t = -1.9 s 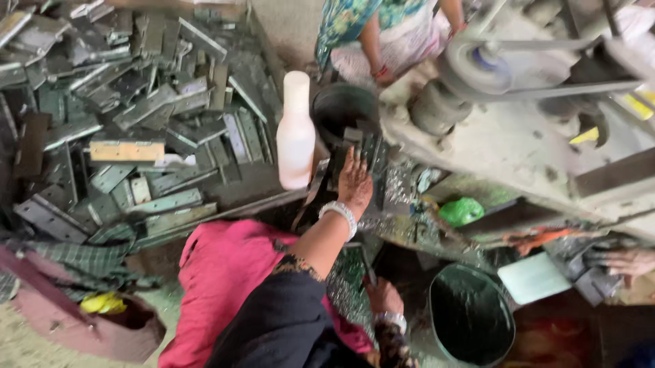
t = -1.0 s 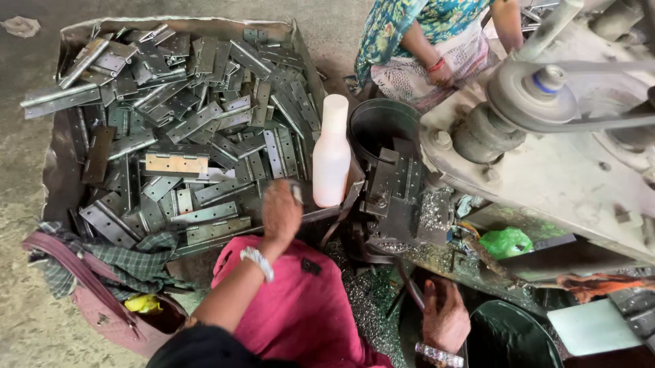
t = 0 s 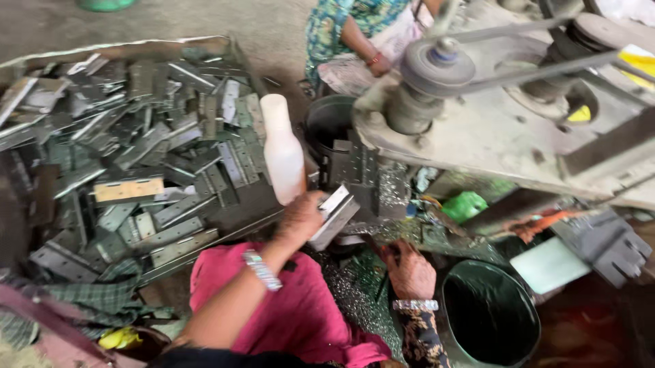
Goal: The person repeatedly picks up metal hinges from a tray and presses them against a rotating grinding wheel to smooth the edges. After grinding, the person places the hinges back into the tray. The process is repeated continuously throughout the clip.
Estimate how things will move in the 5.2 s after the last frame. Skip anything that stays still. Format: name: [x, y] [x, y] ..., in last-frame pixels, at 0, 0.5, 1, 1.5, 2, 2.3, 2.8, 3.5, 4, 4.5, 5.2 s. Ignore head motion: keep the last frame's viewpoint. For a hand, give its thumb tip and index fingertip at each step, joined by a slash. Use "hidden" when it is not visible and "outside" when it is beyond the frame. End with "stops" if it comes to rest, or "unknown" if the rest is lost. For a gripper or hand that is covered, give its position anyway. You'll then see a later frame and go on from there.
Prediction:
dark steel hinge: [334, 218] [356, 204] [355, 195] [357, 182] [355, 173] [355, 164] [355, 167] [361, 221] [360, 200] [364, 187] [362, 184]
metal machine lever: [379, 251] [377, 256] [374, 268] [379, 269] [377, 277] [375, 278] [377, 277] [379, 263] [381, 262] [376, 275] [376, 277]
left hand: [319, 211]/[325, 199] [370, 228]/[358, 204] [360, 217]/[356, 204] [358, 205]/[355, 199] [357, 189]/[354, 182] [357, 192]/[355, 183] [347, 185]/[346, 174] [351, 231]/[354, 224] [367, 225]/[357, 198] [370, 215]/[359, 199] [362, 211]/[357, 202]
right hand: [385, 250]/[392, 248] [382, 264]/[395, 256] [381, 282]/[391, 285] [379, 287]/[391, 292] [377, 293]/[389, 300] [373, 290]/[385, 299] [375, 290]/[387, 299] [388, 258]/[396, 251] [380, 268]/[396, 262] [370, 290]/[381, 294] [374, 290]/[386, 297]

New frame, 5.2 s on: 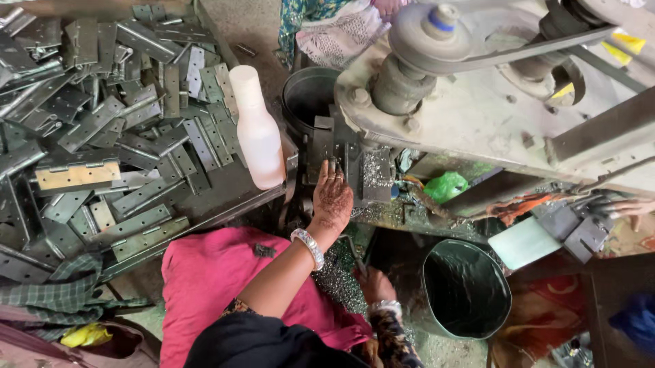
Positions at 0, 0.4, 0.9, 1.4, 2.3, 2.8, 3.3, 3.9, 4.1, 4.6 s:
dark steel hinge: [343, 167] [346, 152] [340, 141] [341, 146] [341, 146] [341, 146] hidden hidden hidden hidden
shiny steel hinge: [200, 143] [200, 143] [200, 143] [200, 143] [318, 200] [333, 183] [338, 171] [342, 158] [339, 150] [334, 156]
metal machine lever: [357, 260] [357, 252] [355, 263] [366, 254] [359, 238] [355, 245] [359, 248] [356, 263] [359, 258] [354, 252]
left hand: [343, 195]/[337, 185] [347, 183]/[343, 170] [343, 158]/[338, 147] [238, 188]/[223, 184] [305, 195]/[307, 178] [337, 207]/[332, 192] [336, 198]/[332, 193] [347, 190]/[345, 180] [338, 177]/[336, 174] [339, 186]/[331, 176]
right hand: [355, 273]/[367, 279] [361, 269]/[371, 273] [357, 271]/[364, 277] [382, 243]/[390, 241] [372, 229]/[378, 231] [361, 254]/[374, 257] [363, 270]/[375, 274] [354, 270]/[365, 274] [360, 275]/[371, 279] [364, 261]/[378, 253]

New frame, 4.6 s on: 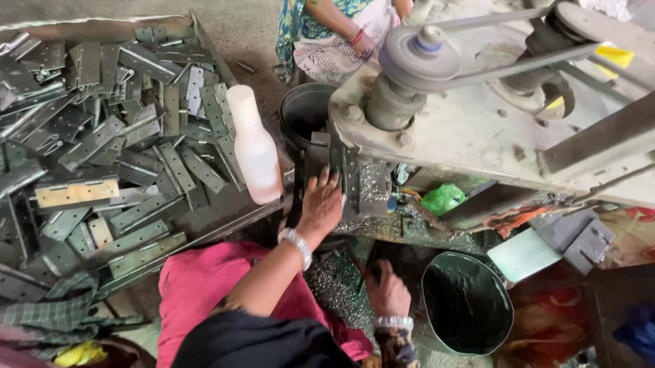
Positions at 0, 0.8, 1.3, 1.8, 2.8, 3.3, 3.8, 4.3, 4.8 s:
shiny steel hinge: [339, 169] [345, 203] [348, 188] [346, 187] [352, 163] [350, 154] [348, 159] stops
grey steel hinge: [204, 170] [204, 170] [204, 170] [204, 170] [204, 170] [204, 170] [204, 170] [220, 193] [268, 227]
metal machine lever: [358, 264] [362, 258] [362, 265] [366, 267] [362, 274] [362, 278] [353, 253] [366, 245] [388, 252]
left hand: [344, 197]/[337, 187] [349, 222]/[341, 204] [352, 214]/[345, 203] [350, 211]/[344, 199] [355, 193]/[352, 176] [356, 179]/[353, 169] [207, 197]/[189, 191] [222, 207]/[212, 195] [273, 224]/[261, 217]
right hand: [368, 273]/[383, 265] [365, 268]/[379, 266] [362, 277]/[372, 282] [363, 275]/[376, 281] [363, 283]/[373, 289] [362, 289]/[372, 289] [375, 254]/[384, 250] [383, 246]/[390, 241] [333, 253]/[346, 232]

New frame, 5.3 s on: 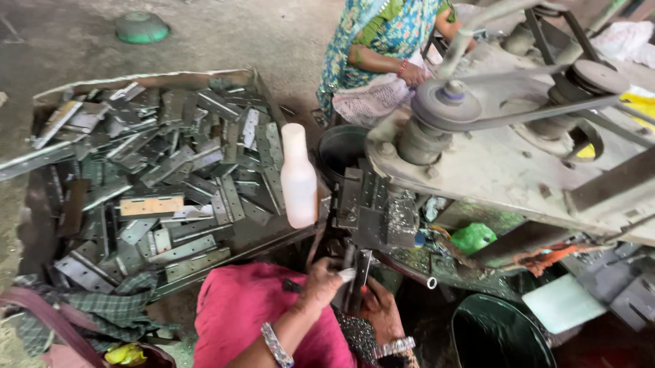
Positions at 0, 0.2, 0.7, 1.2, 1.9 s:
grey steel hinge: [355, 278] [358, 254] [370, 231] [372, 220] [374, 210]
metal machine lever: [404, 269] [404, 269] [390, 276] [384, 301] [382, 303]
left hand: [350, 271]/[341, 264] [351, 248]/[342, 235] [375, 256]/[366, 237] [368, 243]/[366, 234] [369, 238]/[367, 227]
right hand: [379, 286]/[362, 275] [374, 267]/[387, 243] [394, 290]/[406, 289] [385, 320]/[401, 322] [379, 319]/[391, 323]

